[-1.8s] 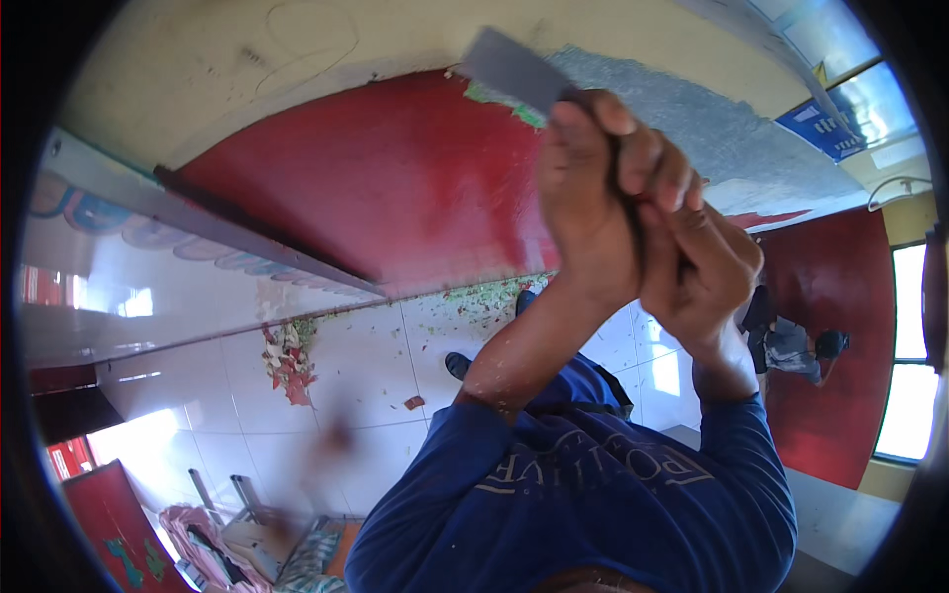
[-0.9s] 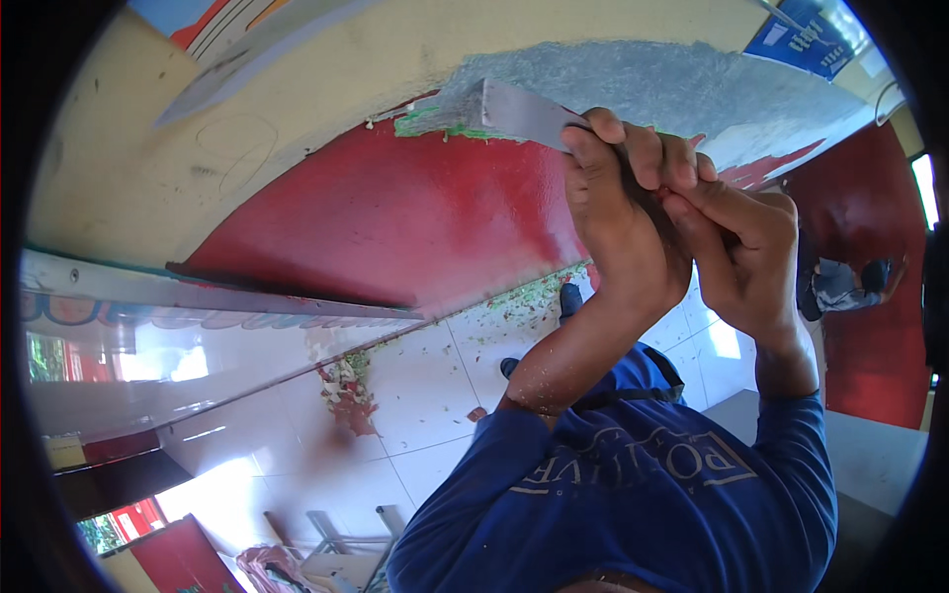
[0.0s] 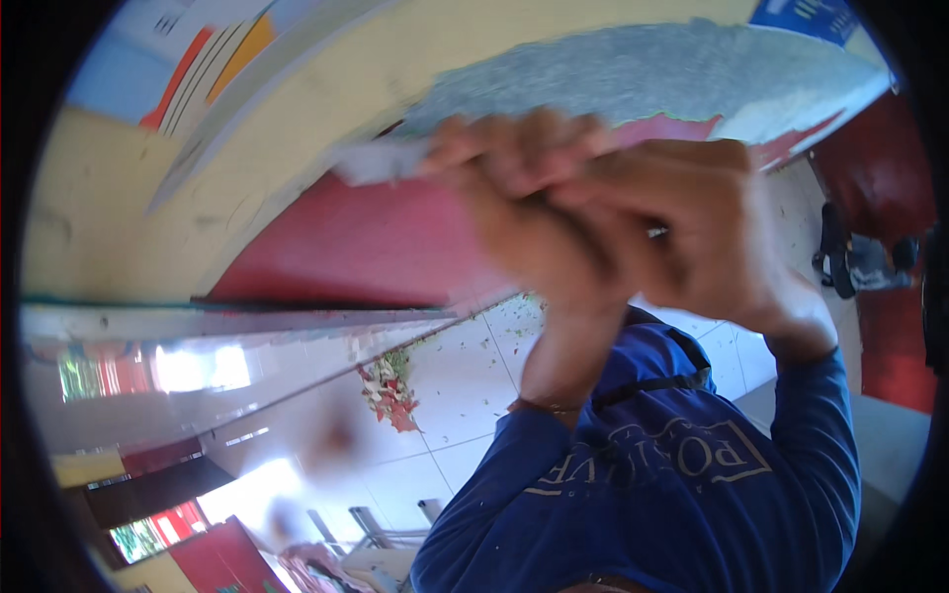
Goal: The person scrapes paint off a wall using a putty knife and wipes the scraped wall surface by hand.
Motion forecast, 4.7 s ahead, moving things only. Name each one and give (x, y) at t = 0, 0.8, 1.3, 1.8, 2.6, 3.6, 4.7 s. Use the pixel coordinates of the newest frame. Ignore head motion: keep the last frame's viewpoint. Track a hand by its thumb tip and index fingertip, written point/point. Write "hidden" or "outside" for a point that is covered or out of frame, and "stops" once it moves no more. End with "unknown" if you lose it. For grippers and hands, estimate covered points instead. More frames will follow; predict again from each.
metal putty knife with red handle: (423, 159) (438, 155) (799, 167) (534, 125) (508, 118) (464, 129) (434, 172)
left hand: (421, 171)/(461, 159) (415, 168)/(475, 138) (498, 193)/(469, 156) (528, 135)/(591, 106) (481, 125)/(566, 117) (445, 143)/(529, 122) (449, 167)/(512, 177)
right hand: (613, 200)/(593, 187) (604, 221)/(581, 197) (829, 253)/(815, 197) (653, 195)/(613, 151) (682, 186)/(648, 159) (654, 170)/(618, 138) (642, 206)/(599, 190)

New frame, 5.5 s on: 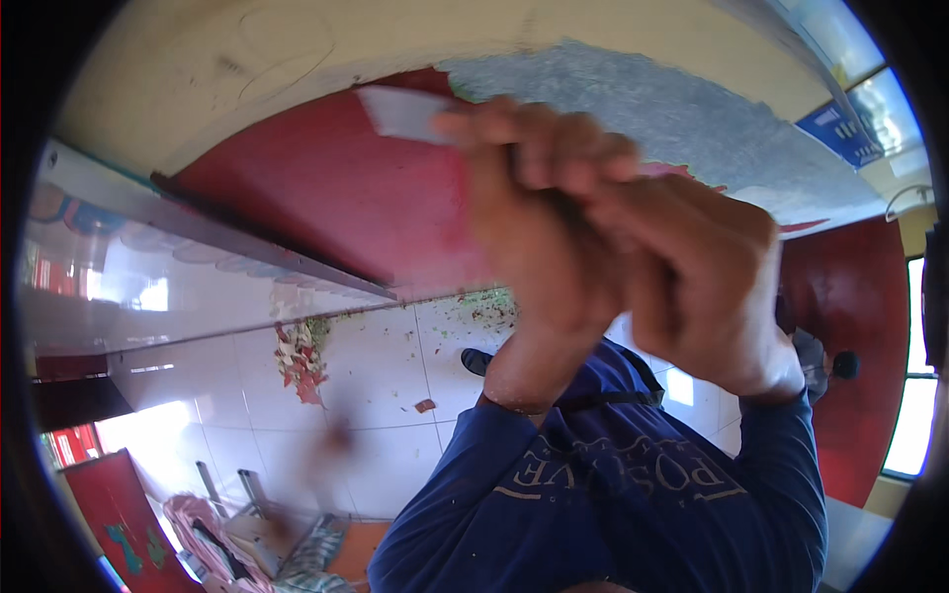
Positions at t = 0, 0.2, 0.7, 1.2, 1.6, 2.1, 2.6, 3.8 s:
metal putty knife with red handle: (440, 122) (576, 116) (756, 240) (732, 222) (705, 196) (596, 123) (581, 126) (621, 136)
left hand: (486, 126)/(552, 167) (576, 115)/(650, 151) (563, 139)/(511, 72) (714, 239)/(706, 210) (711, 199)/(724, 202) (565, 107)/(618, 100) (594, 118)/(647, 132) (608, 114)/(666, 131)
right hand: (644, 220)/(610, 208) (702, 221)/(687, 186) (769, 298)/(769, 253) (740, 265)/(743, 230) (721, 269)/(723, 227) (671, 211)/(660, 181) (701, 235)/(682, 211) (709, 242)/(688, 204)

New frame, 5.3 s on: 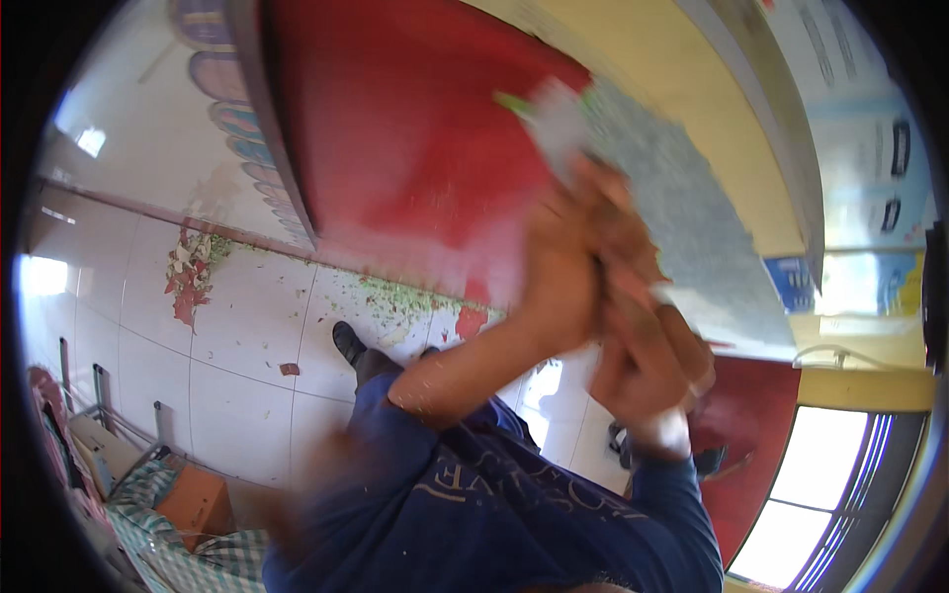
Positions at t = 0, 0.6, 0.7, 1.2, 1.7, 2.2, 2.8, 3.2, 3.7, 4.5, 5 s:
metal putty knife with red handle: (571, 151) (646, 176) (622, 164) (542, 118) (594, 151) (612, 134) (635, 175) (621, 136) (531, 94) (558, 118) (552, 106)
left hand: (605, 167)/(639, 207) (618, 151)/(653, 219) (620, 158)/(651, 222) (569, 135)/(600, 185) (606, 152)/(646, 210) (611, 136)/(662, 198) (611, 157)/(656, 229) (608, 133)/(668, 208) (486, 90)/(554, 151) (541, 116)/(583, 170) (547, 113)/(599, 176)
right hand: (637, 316)/(635, 282) (655, 313)/(658, 279) (645, 318)/(644, 287) (599, 313)/(596, 263) (630, 316)/(635, 272) (624, 315)/(631, 278) (640, 319)/(661, 285) (626, 307)/(642, 277) (585, 306)/(588, 264) (585, 288)/(594, 261) (582, 296)/(603, 261)

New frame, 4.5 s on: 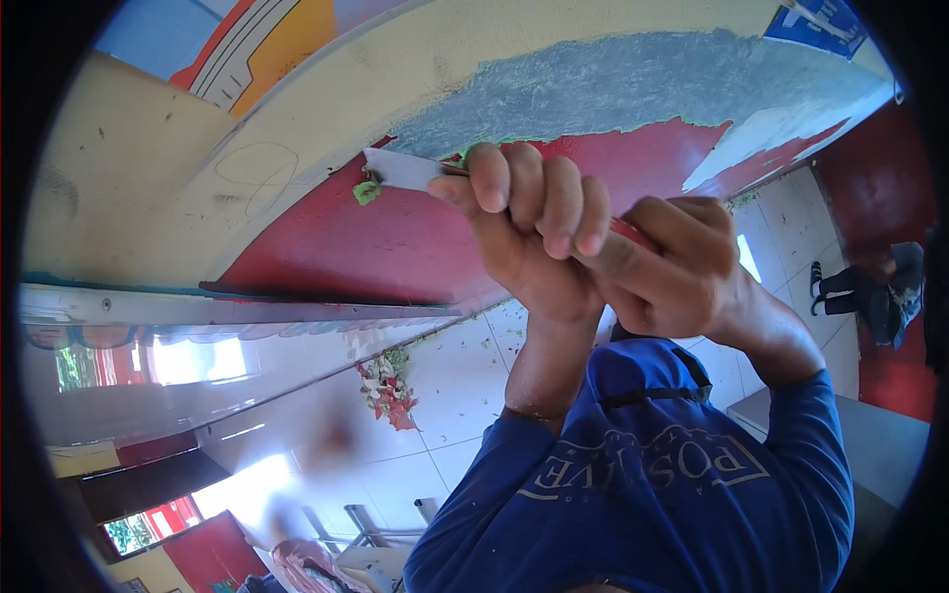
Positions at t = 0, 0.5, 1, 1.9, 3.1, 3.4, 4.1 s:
metal putty knife with red handle: (436, 176) (416, 183) (459, 160) (727, 171) (730, 145) (590, 126) (531, 134)
left hand: (432, 179)/(478, 207) (424, 185)/(485, 204) (452, 187)/(533, 205) (392, 250)/(352, 263) (516, 230)/(532, 206) (580, 144)/(643, 84) (512, 140)/(592, 123)
right hand: (612, 253)/(587, 235) (612, 263)/(588, 235) (619, 247)/(609, 246) (770, 209)/(755, 175) (773, 188)/(747, 150) (690, 178)/(660, 146) (671, 203)/(643, 173)

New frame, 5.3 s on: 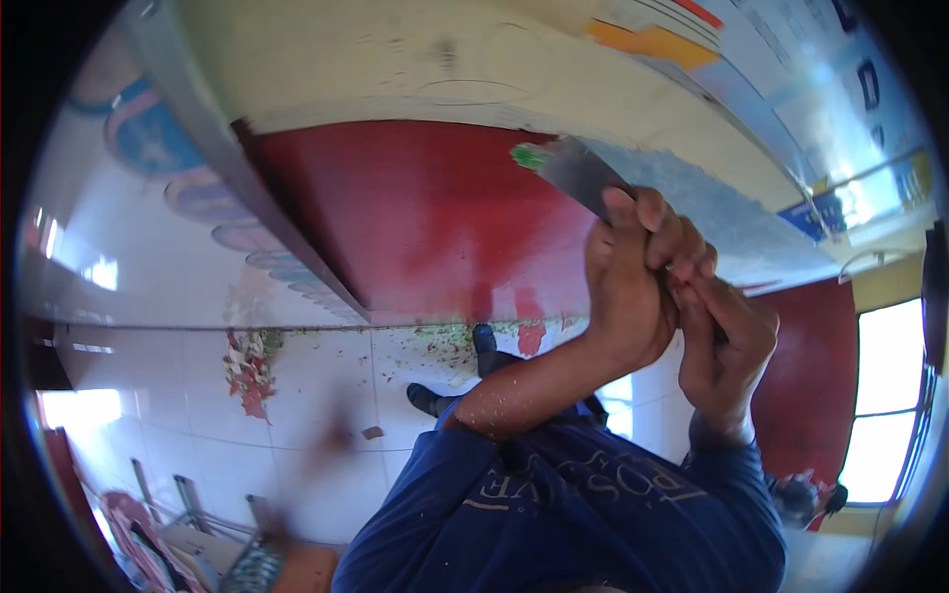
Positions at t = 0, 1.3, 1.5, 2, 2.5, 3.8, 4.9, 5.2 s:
metal putty knife with red handle: (608, 194) (474, 185) (594, 198) (745, 326) (717, 328) (567, 189) (636, 196) (627, 187)
left hand: (602, 189)/(651, 226) (501, 187)/(547, 229) (573, 190)/(637, 231) (532, 244)/(547, 209) (561, 218)/(581, 175) (533, 185)/(593, 206) (612, 182)/(671, 216) (615, 181)/(675, 220)
right hand: (691, 291)/(684, 274) (615, 306)/(603, 282) (673, 294)/(672, 279) (750, 376)/(749, 346) (722, 364)/(718, 335) (627, 298)/(627, 270) (676, 293)/(672, 268) (677, 276)/(672, 249)

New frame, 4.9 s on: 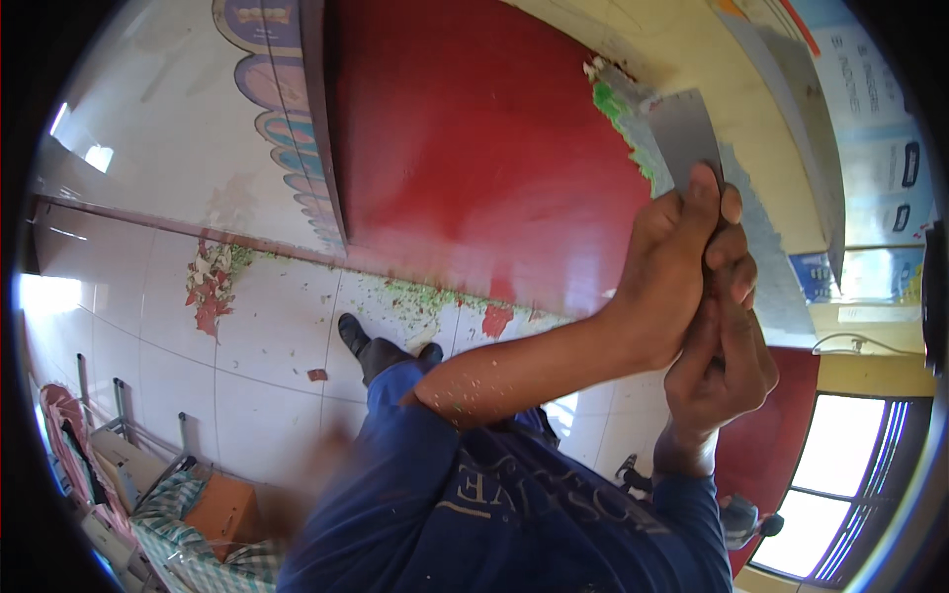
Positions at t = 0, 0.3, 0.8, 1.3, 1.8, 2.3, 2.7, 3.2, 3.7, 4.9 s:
metal putty knife with red handle: (695, 166) (689, 155) (706, 166) (701, 147) (672, 161) (687, 187) (595, 115) (616, 135) (634, 179) (669, 308)
left hand: (682, 141)/(725, 194) (689, 138)/(730, 198) (704, 159)/(743, 215) (694, 149)/(738, 197) (663, 158)/(709, 214) (692, 181)/(721, 237) (579, 113)/(636, 159) (634, 144)/(667, 200) (645, 195)/(667, 243) (517, 83)/(500, 17)
right hand: (703, 278)/(709, 248) (709, 261)/(714, 230) (735, 275)/(737, 250) (724, 267)/(731, 236) (695, 267)/(695, 245) (693, 290)/(693, 269) (655, 269)/(658, 232) (673, 283)/(672, 244) (657, 285)/(665, 262) (661, 355)/(676, 333)

